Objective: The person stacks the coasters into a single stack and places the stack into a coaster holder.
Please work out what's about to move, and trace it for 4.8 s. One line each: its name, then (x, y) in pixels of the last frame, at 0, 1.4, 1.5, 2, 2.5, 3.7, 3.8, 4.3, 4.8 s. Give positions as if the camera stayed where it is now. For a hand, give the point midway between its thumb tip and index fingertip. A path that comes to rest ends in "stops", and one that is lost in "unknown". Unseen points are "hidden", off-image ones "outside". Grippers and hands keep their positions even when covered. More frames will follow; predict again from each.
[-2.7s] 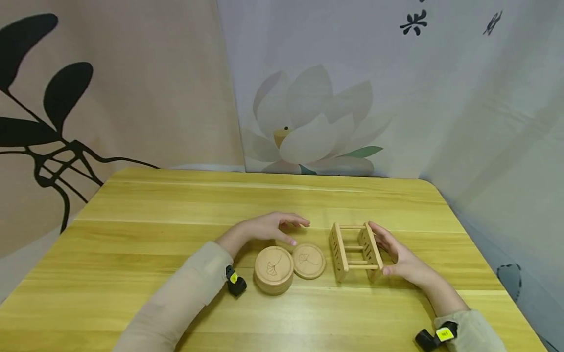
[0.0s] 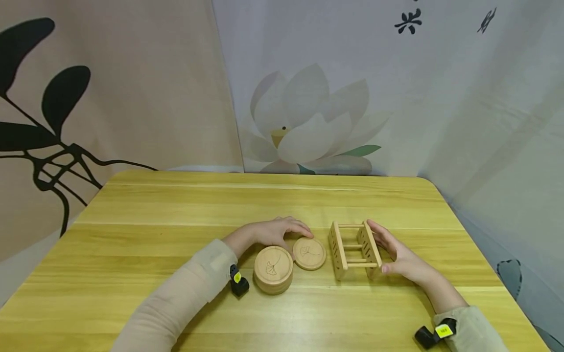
round wooden coaster: (308, 253) (310, 252) (310, 252) (309, 249) (307, 245) (297, 228) (297, 229) (292, 237) (285, 244)
left hand: (300, 247) (304, 251) (304, 250) (303, 247) (302, 243) (291, 227) (290, 228) (284, 236) (277, 243)

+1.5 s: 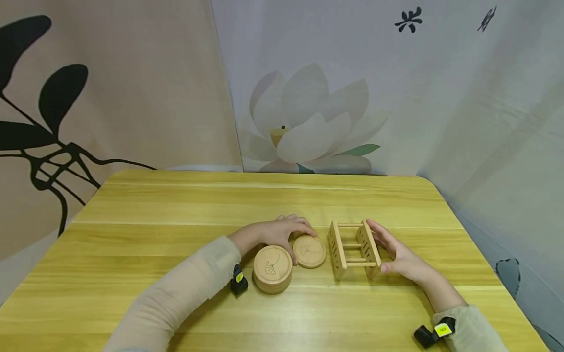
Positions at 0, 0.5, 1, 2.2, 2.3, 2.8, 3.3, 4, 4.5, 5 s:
round wooden coaster: (309, 251) (308, 248) (307, 244) (297, 228) (296, 229) (292, 237) (284, 244) (275, 255) (272, 261) (271, 262)
left hand: (304, 249) (303, 247) (301, 243) (290, 226) (290, 227) (284, 236) (276, 243) (268, 255) (264, 262) (263, 263)

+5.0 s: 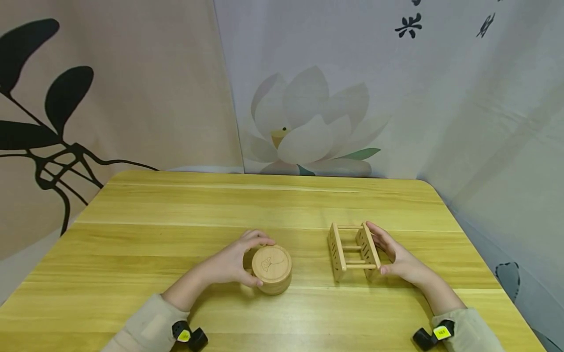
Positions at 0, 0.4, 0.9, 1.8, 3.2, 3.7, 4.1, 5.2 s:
right hand: (367, 242) (368, 242) (367, 242) (373, 236) (298, 269) (286, 270) (282, 269) (276, 267)

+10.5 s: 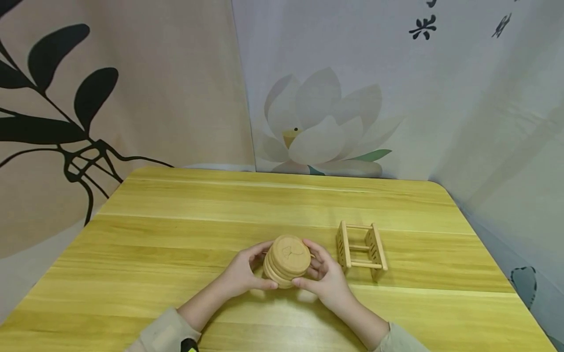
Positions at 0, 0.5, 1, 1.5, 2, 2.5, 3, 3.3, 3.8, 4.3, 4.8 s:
stack of round wooden coasters: (287, 261) (289, 260) (291, 257) (294, 255) (296, 255) (297, 255) (300, 256) stops
round wooden coaster: (291, 253) (294, 252) (298, 250) (303, 249) (308, 253) (309, 254) (313, 256) stops
left hand: (273, 261) (275, 259) (276, 255) (278, 251) (278, 250) (278, 249) (282, 248) (283, 250) (285, 250) stops
right hand: (294, 260) (295, 258) (298, 257) (301, 255) (302, 256) (301, 253) (300, 251) (301, 252) (300, 253) (300, 253) (305, 251)

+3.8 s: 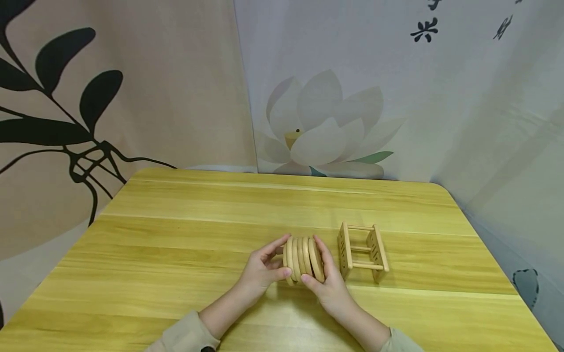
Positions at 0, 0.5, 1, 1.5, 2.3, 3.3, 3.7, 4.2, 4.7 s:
stack of round wooden coasters: (302, 259) (303, 261) (301, 261) (300, 261) (302, 266) (306, 269) (307, 271) (314, 269) (321, 266)
round wooden coaster: (316, 259) (316, 261) (315, 259) (314, 259) (316, 265) (320, 269) (322, 271) (328, 269) (336, 266)
left hand: (287, 250) (288, 252) (289, 253) (289, 253) (291, 258) (294, 261) (296, 262) (302, 260) (308, 257)
right hand: (302, 253) (302, 253) (306, 252) (304, 254) (300, 261) (302, 267) (303, 269) (308, 269) (314, 265)

